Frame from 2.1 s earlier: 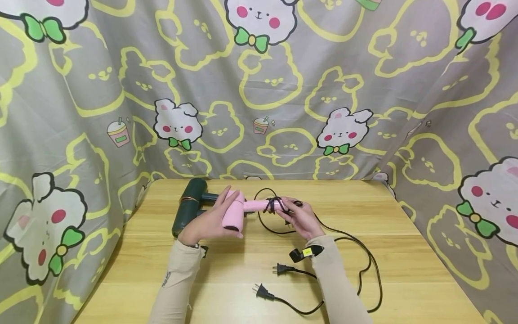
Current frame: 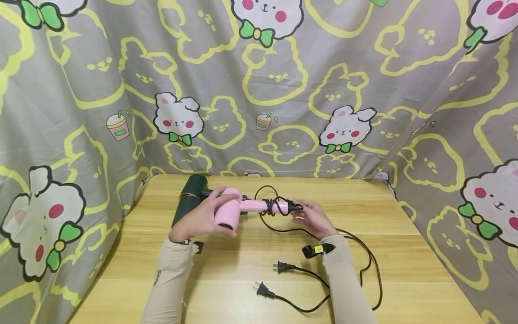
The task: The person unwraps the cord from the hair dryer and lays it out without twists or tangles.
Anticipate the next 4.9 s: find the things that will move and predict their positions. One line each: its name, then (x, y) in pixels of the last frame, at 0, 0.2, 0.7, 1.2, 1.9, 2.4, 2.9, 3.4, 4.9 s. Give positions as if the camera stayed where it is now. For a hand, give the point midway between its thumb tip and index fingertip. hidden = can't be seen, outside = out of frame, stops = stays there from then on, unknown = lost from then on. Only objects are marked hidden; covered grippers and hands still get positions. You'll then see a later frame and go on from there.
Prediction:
black power cord of the pink hair dryer: (276, 206) (277, 206) (277, 205) (277, 205) (276, 207) (269, 207) stops
right hand: (292, 205) (296, 201) (302, 197) (305, 197) (294, 203) (284, 215) (281, 225) (280, 228) (292, 211)

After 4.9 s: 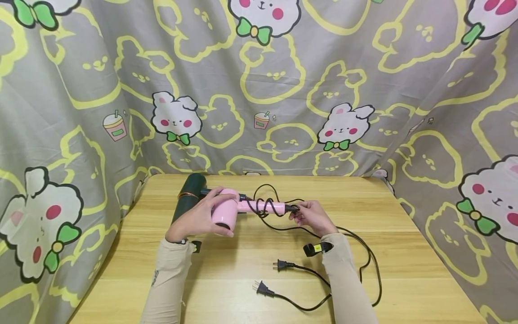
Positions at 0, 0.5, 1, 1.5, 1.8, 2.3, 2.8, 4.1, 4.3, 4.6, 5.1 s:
right hand: (292, 209) (293, 203) (298, 200) (300, 199) (300, 198) (300, 198) (299, 200) (288, 213) (286, 216) (283, 221) (282, 225)

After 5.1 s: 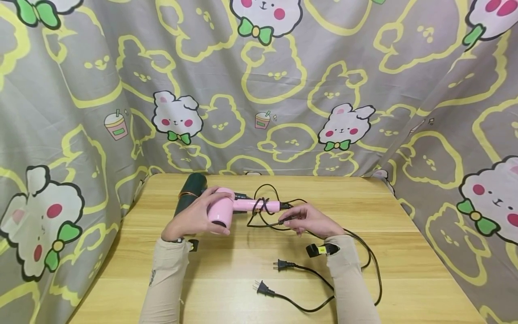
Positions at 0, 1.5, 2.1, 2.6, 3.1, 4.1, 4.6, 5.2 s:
black power cord of the pink hair dryer: (260, 212) (262, 206) (262, 204) (261, 201) (260, 201) (257, 205) (255, 208) (255, 210)
right hand: (283, 224) (292, 208) (297, 200) (302, 195) (304, 188) (300, 189) (295, 195) (289, 205)

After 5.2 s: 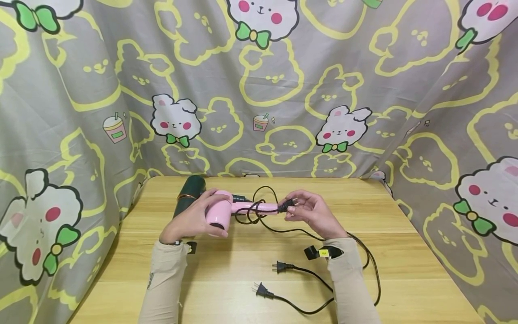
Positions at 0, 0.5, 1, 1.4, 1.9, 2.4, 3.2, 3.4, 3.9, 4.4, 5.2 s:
black power cord of the pink hair dryer: (253, 212) (254, 213) (257, 215) (256, 215) (258, 216) (258, 215) (260, 213) (260, 212) (260, 211) (262, 205) (260, 204)
right hand: (287, 206) (283, 212) (282, 219) (282, 222) (296, 220) (295, 221) (296, 207) (297, 204) (298, 203) (297, 199) (300, 195)

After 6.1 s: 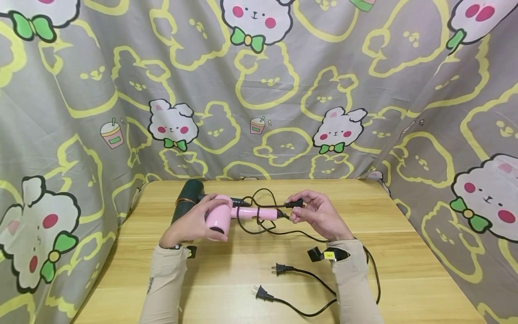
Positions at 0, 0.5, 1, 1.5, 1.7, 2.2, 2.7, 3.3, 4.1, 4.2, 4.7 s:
black power cord of the pink hair dryer: (257, 216) (255, 222) (256, 224) (259, 226) (261, 229) (267, 232) (268, 231) (265, 225) (273, 205) (273, 203) (272, 201)
right hand: (293, 208) (291, 210) (285, 207) (286, 211) (287, 210) (287, 206) (291, 212) (289, 216) (293, 197) (294, 195) (299, 188)

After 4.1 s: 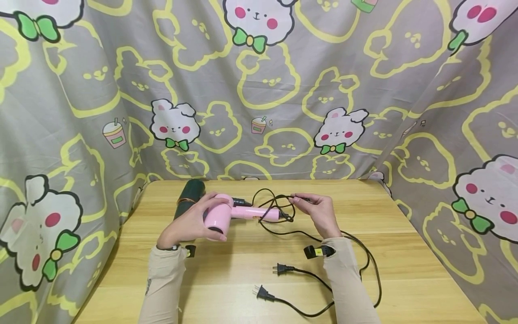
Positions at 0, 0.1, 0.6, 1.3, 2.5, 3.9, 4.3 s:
black power cord of the pink hair dryer: (274, 205) (274, 203) (273, 201) (272, 200) (274, 230) (268, 231) (270, 233)
right hand: (294, 197) (295, 195) (301, 188) (309, 187) (296, 202) (282, 210) (285, 200)

